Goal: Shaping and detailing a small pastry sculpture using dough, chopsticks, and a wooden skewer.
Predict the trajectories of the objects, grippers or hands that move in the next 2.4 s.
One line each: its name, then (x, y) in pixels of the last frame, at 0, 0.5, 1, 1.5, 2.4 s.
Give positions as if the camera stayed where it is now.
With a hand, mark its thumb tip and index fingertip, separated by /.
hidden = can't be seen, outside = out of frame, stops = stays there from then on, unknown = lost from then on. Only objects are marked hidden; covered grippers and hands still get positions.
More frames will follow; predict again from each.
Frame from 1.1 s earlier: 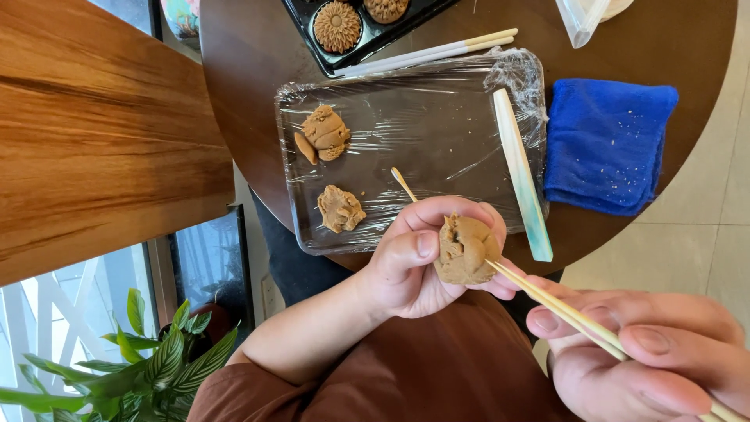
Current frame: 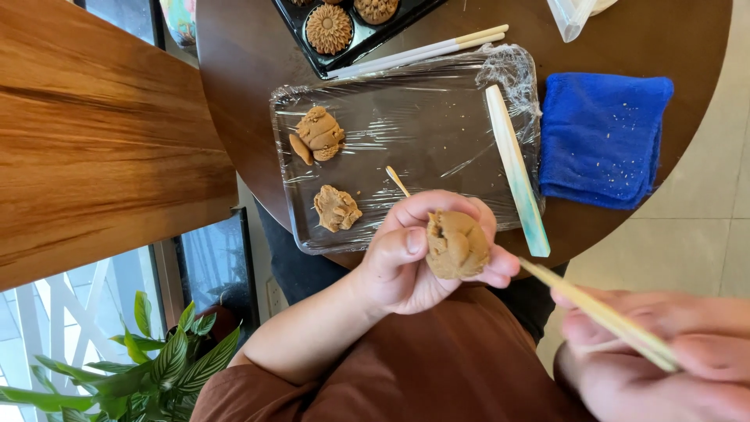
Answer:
brown dough sculpture: (456, 244) (452, 249) (402, 197) (409, 207) (419, 234)
pair of pointed wooden chopsticks: (627, 331) (616, 336) (575, 232) (612, 246) (575, 268)
left hand: (423, 240)/(464, 210) (413, 254)/(443, 205) (376, 211)/(403, 165) (384, 219)/(405, 175) (392, 241)/(419, 202)
right hand: (741, 406)/(691, 333) (480, 289)/(480, 284) (503, 208)/(501, 219) (641, 235)/(606, 228) (628, 266)/(592, 254)

